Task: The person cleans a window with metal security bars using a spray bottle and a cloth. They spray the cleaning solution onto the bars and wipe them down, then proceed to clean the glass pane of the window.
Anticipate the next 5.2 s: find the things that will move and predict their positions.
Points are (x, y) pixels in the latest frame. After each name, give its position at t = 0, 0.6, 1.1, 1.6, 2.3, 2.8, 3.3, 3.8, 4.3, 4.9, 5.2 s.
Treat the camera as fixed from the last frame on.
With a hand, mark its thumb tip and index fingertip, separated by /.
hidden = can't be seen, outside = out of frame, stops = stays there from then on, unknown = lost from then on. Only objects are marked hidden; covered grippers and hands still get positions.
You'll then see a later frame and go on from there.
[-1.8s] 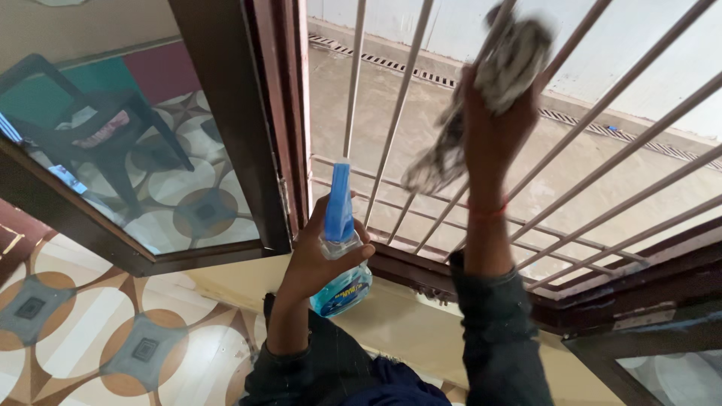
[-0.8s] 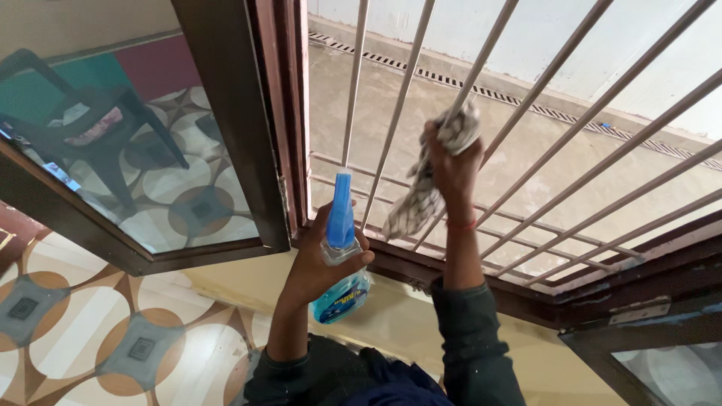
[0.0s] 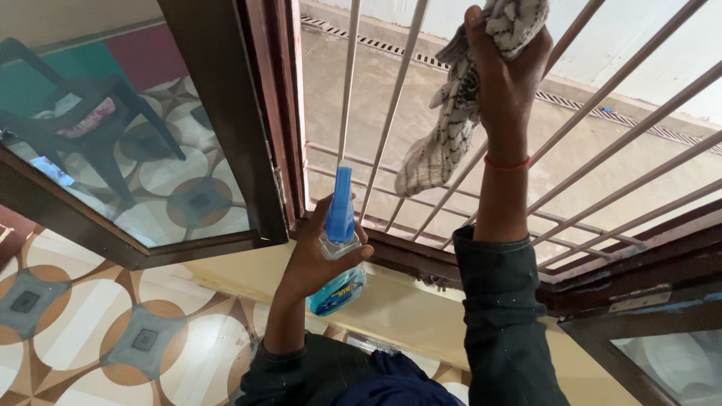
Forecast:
blue spray bottle: (338, 250) (341, 254) (334, 257) (337, 259) (331, 266) (326, 274) (324, 274) (328, 274) (342, 285) (350, 276) (345, 273)
white checked cloth: (470, 86) (434, 153) (438, 172) (455, 122) (440, 182) (445, 191) (486, 86) (445, 70) (411, 116) (395, 152) (433, 133)
left hand: (371, 252)/(349, 194) (370, 256)/(351, 198) (365, 259)/(342, 201) (367, 263)/(352, 207) (359, 272)/(347, 216) (353, 278)/(344, 226) (352, 278)/(341, 224) (357, 279)/(343, 224) (372, 286)/(347, 232) (380, 278)/(354, 221) (376, 274)/(350, 215)
right hand: (472, 21)/(482, 31) (430, 118)/(436, 117) (428, 140)/(432, 135) (448, 71)/(462, 74) (435, 151)/(443, 154) (443, 169)/(470, 164) (468, 51)/(538, 45) (429, 39)/(462, 30) (399, 89)/(411, 81) (380, 135)/(388, 130) (419, 108)/(450, 98)

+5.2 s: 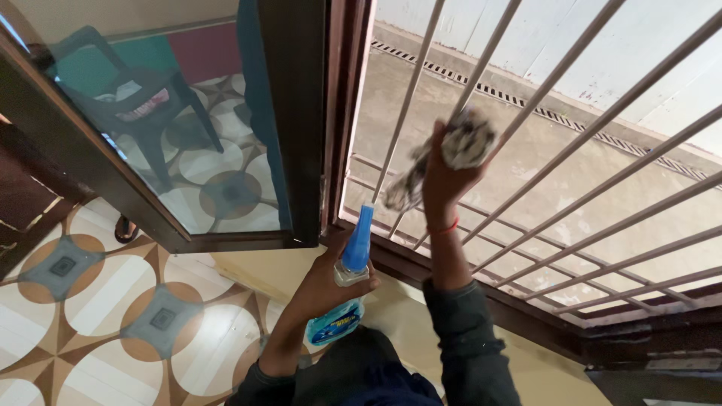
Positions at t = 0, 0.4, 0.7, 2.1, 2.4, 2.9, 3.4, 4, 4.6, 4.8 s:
blue spray bottle: (347, 280) (343, 279) (341, 279) (344, 283) (343, 283) (337, 282) (353, 262) stops
white checked cloth: (451, 152) (467, 131) (435, 186) (424, 194) (442, 163) (465, 137) (426, 202) (468, 148) (431, 195) (432, 189)
left hand: (377, 285)/(360, 224) (371, 287)/(359, 228) (367, 286)/(353, 226) (370, 292)/(361, 233) (371, 292)/(361, 235) (365, 290)/(351, 228) (380, 274)/(372, 214) (387, 271)/(375, 205) stops
right hand: (439, 126)/(472, 119) (466, 87)/(483, 75) (423, 161)/(437, 153) (423, 167)/(436, 160) (439, 134)/(460, 125) (477, 99)/(483, 97) (427, 178)/(436, 178) (473, 113)/(485, 113) (431, 172)/(442, 171) (410, 187)/(455, 168)

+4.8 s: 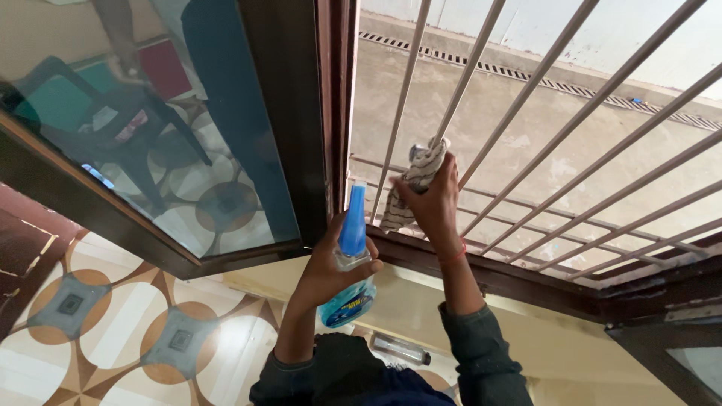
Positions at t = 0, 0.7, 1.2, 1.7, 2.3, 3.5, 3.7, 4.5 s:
white checked cloth: (417, 177) (472, 66) (432, 143) (422, 190) (418, 102) (421, 67) (399, 122) (404, 104)
right hand: (396, 179)/(437, 153) (469, 45)/(497, 21) (434, 121)/(451, 105) (411, 175)/(443, 169) (412, 85)/(442, 53) (418, 40)/(450, 4) (399, 108)/(420, 79) (399, 91)/(434, 56)

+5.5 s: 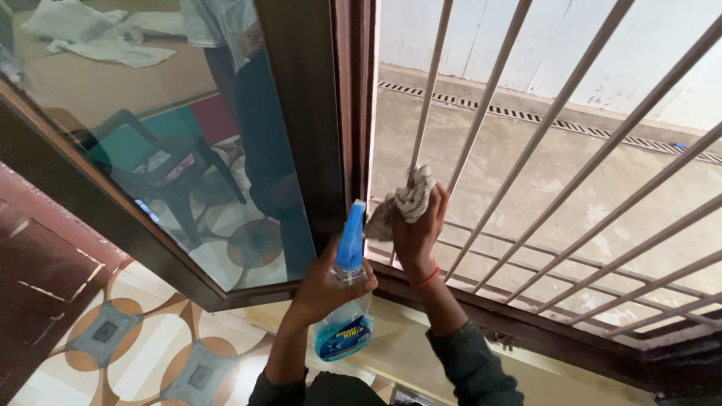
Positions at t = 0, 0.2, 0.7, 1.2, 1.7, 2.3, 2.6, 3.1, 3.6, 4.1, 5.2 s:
blue spray bottle: (346, 284) (340, 272) (329, 276) (329, 277) (325, 275) (324, 275) (326, 272) (327, 275) (327, 290) stops
white checked cloth: (406, 201) (401, 135) (363, 172) (371, 123) (367, 200) (372, 113) (367, 139) (358, 206) (344, 141) (350, 212) (344, 208)
left hand: (377, 283)/(362, 232) (368, 273)/(354, 219) (359, 281)/(342, 226) (359, 282)/(341, 229) (355, 279)/(333, 224) (353, 279)/(332, 225) (355, 279)/(334, 223) (358, 281)/(336, 224) (357, 290)/(324, 236) stops
right hand: (394, 201)/(427, 179) (382, 137)/(452, 111) (354, 165)/(373, 134) (370, 96)/(380, 74) (362, 185)/(369, 167) (362, 93)/(371, 64) (358, 126)/(366, 103) (352, 192)/(354, 171) (335, 121)/(341, 98) (339, 193)/(341, 174) (335, 195)/(337, 175)

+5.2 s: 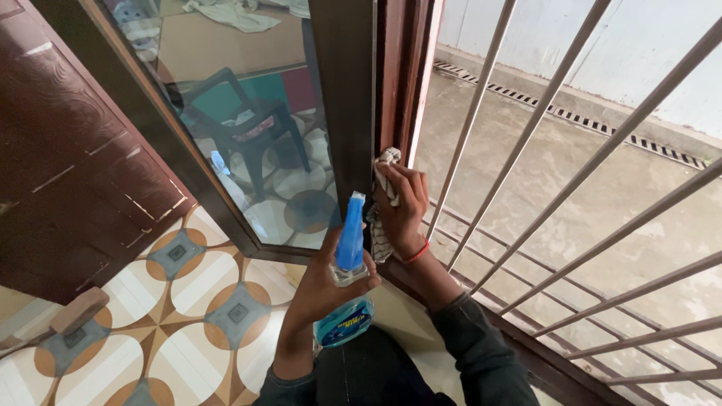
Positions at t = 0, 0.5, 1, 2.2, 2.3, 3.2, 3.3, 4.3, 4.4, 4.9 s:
white checked cloth: (385, 198) (397, 134) (394, 208) (401, 183) (405, 158) (417, 141) (415, 140) (411, 148) (405, 164) (407, 156)
right hand: (380, 184)/(385, 165) (394, 108)/(402, 76) (389, 194)/(393, 175) (406, 153)/(413, 136) (411, 127)/(419, 109) (431, 100)/(441, 77) (431, 99)/(439, 72) (416, 118)/(428, 103) (404, 141)/(416, 126) (407, 132)/(422, 114)

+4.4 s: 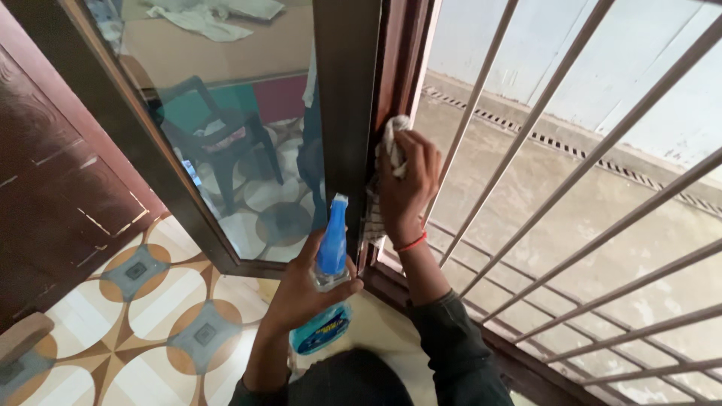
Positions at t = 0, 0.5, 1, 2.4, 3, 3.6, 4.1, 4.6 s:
blue spray bottle: (327, 279) (330, 272) (334, 260) (333, 216) (328, 264) (331, 269) (329, 267) (323, 265)
white checked cloth: (387, 169) (389, 161) (379, 199) (384, 211) (392, 190) (405, 179) (401, 165) (394, 201)
left hand: (361, 285)/(339, 227) (364, 279)/(343, 219) (366, 274)/(342, 208) (375, 224)/(342, 161) (358, 275)/(335, 207) (362, 285)/(341, 214) (361, 282)/(340, 213) (355, 280)/(333, 211)
right hand: (386, 147)/(398, 132) (389, 137)/(404, 121) (377, 177)/(388, 165) (389, 184)/(394, 169) (390, 173)/(402, 153) (407, 156)/(420, 138) (399, 146)/(410, 126) (395, 181)/(407, 165)

